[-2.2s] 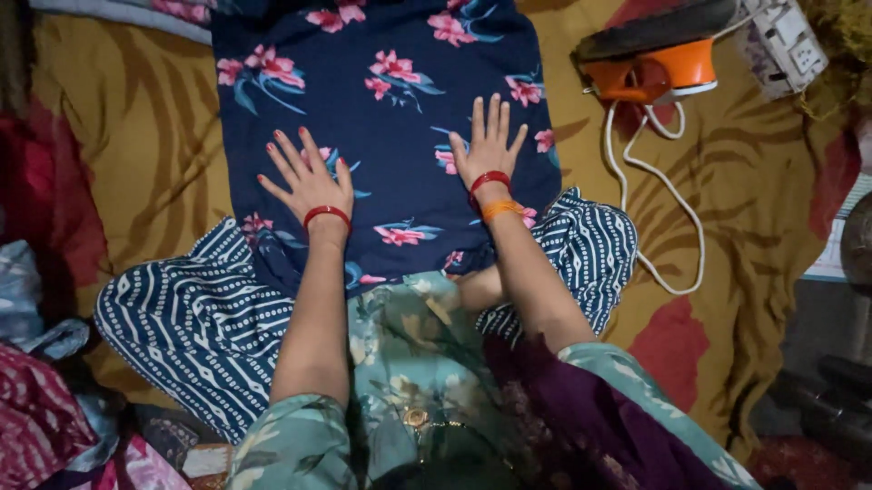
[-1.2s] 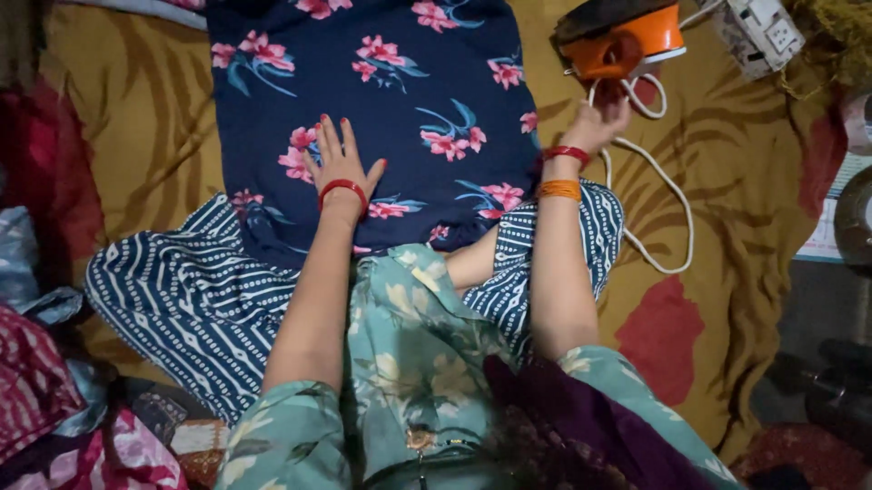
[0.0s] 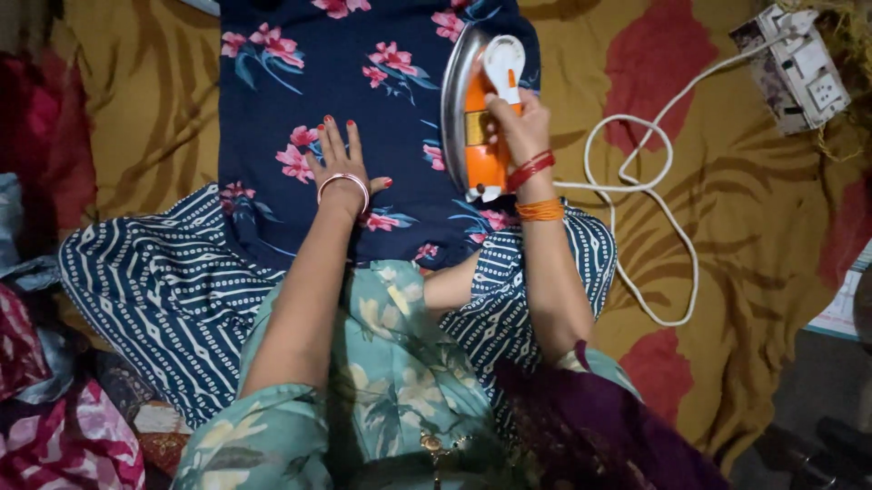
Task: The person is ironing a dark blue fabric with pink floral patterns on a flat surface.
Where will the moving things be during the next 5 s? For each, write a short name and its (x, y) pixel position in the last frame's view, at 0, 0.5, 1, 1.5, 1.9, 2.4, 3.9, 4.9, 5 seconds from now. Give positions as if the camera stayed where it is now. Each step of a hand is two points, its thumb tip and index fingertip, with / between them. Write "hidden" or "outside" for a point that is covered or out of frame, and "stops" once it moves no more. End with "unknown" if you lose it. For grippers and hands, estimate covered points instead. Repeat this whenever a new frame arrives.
orange and white electric iron: (482, 114) (431, 108) (423, 75) (393, 120) (386, 72) (359, 138) (258, 97) (233, 85) (237, 76)
left hand: (391, 185)/(347, 121) (379, 171)/(354, 125) (377, 167)/(353, 123) (349, 158)/(324, 120) (349, 160)/(321, 120) (349, 164)/(327, 126) (312, 192)/(292, 120) (309, 153)/(277, 95) (310, 151)/(278, 88)
right hand: (491, 95)/(493, 93) (458, 93)/(476, 102) (458, 37)/(482, 45) (427, 107)/(459, 115) (417, 45)/(450, 47) (393, 116)/(428, 115) (327, 93)/(365, 89) (293, 75)/(335, 74) (293, 62)/(334, 60)

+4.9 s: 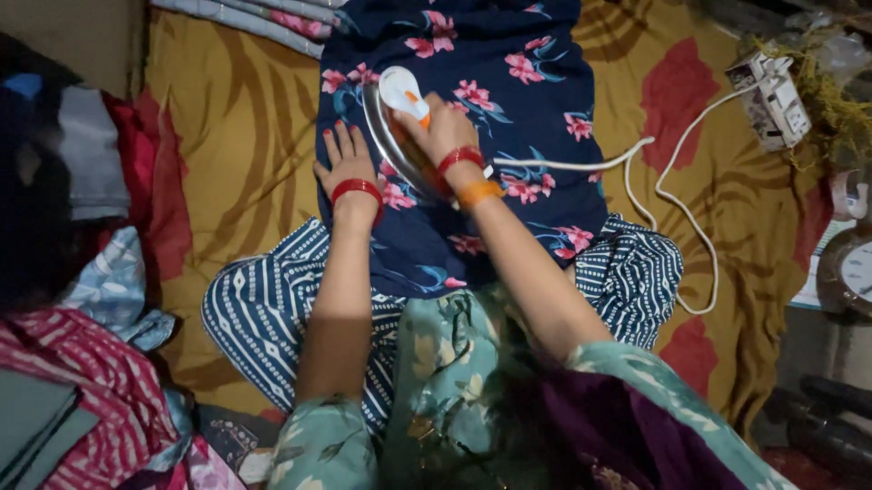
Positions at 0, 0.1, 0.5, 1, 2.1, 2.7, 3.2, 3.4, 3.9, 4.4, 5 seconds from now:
orange and white electric iron: (410, 133) (407, 122) (402, 180) (390, 165) (378, 140) (370, 145) (369, 153) (364, 137) (360, 150) (356, 144) (357, 140)
left hand: (381, 182)/(351, 127) (383, 180)/(353, 120) (332, 142)/(303, 108) (341, 98)/(349, 74) (311, 129)/(296, 89) (334, 169)/(318, 173) (333, 173)/(317, 173) (332, 171)/(316, 175) (328, 168)/(312, 171) (323, 158)/(307, 160) (325, 162)/(308, 160)
right hand: (395, 112)/(425, 110) (393, 100)/(423, 96) (390, 175)/(414, 153) (377, 155)/(408, 147) (366, 123)/(398, 118) (355, 133)/(385, 118) (352, 138)/(381, 116) (345, 117)/(374, 100) (344, 137)/(373, 122) (342, 135)/(371, 120) (340, 126)/(370, 113)

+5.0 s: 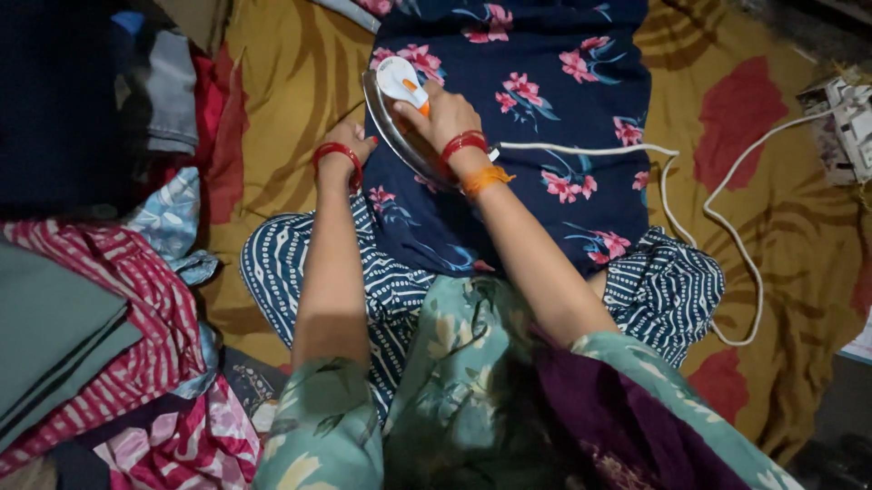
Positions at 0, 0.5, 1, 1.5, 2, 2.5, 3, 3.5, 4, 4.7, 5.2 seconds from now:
orange and white electric iron: (410, 120) (407, 104) (417, 121) (417, 116) (421, 115) (422, 116) (427, 126) (422, 108) (432, 133) (442, 129) (451, 136)
right hand: (397, 103)/(426, 95) (392, 84)/(423, 75) (403, 107)/(432, 97) (403, 97)/(433, 85) (406, 93)/(435, 83) (408, 101)/(433, 81) (412, 111)/(439, 94) (407, 87)/(435, 72) (423, 117)/(452, 105) (430, 110)/(460, 101) (440, 119)/(469, 112)

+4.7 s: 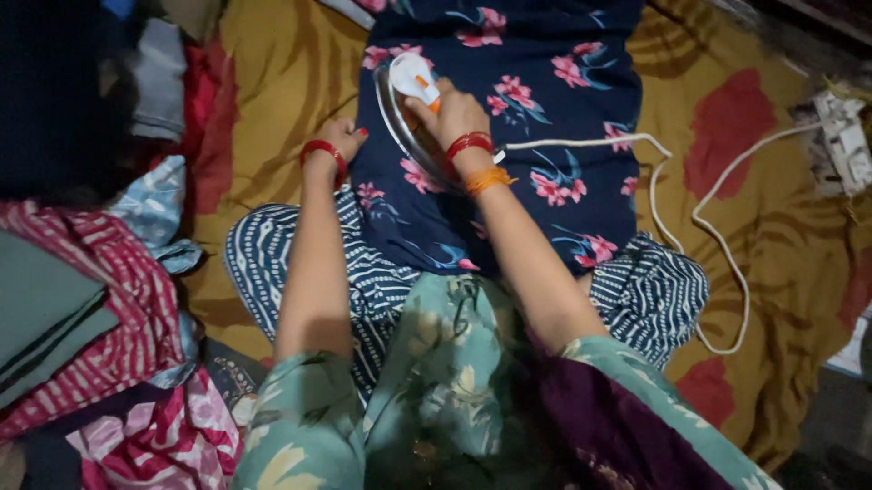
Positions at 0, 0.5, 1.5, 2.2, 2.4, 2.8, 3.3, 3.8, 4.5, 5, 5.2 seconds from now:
orange and white electric iron: (421, 120) (429, 126) (445, 144) (457, 155) (462, 175) (462, 141) (479, 159) (504, 140) (526, 166) (545, 122) (551, 139)
left hand: (366, 134)/(351, 138) (366, 136)/(352, 140) (367, 138)/(356, 145) (357, 136)/(344, 128) (377, 129)/(370, 93) (410, 166)/(400, 117) (402, 173)/(396, 125) (404, 172)/(397, 120) (464, 165)/(451, 124) (462, 173)/(454, 131) (460, 176)/(452, 135)
right hand: (409, 100)/(440, 93) (417, 109)/(447, 103) (434, 124)/(464, 123) (448, 141)/(476, 138) (455, 160)/(483, 159) (454, 122)/(483, 125) (474, 142)/(500, 141) (499, 117)/(525, 121) (525, 143)/(549, 150) (543, 92)/(567, 98) (550, 113)/(573, 121)

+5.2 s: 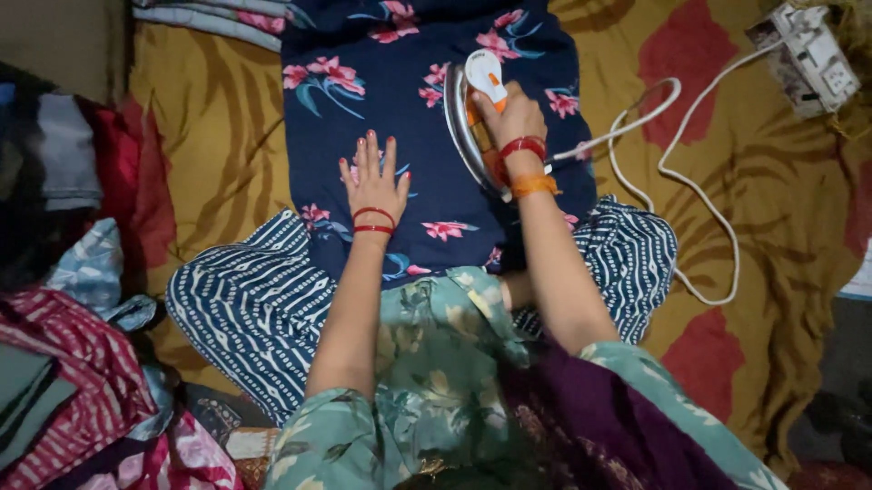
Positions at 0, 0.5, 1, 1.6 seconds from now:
orange and white electric iron: (484, 122) (503, 127) (527, 123) (544, 108)
right hand: (474, 96)/(503, 99) (497, 102)/(524, 104) (524, 93)/(550, 98) (543, 76)/(564, 83)

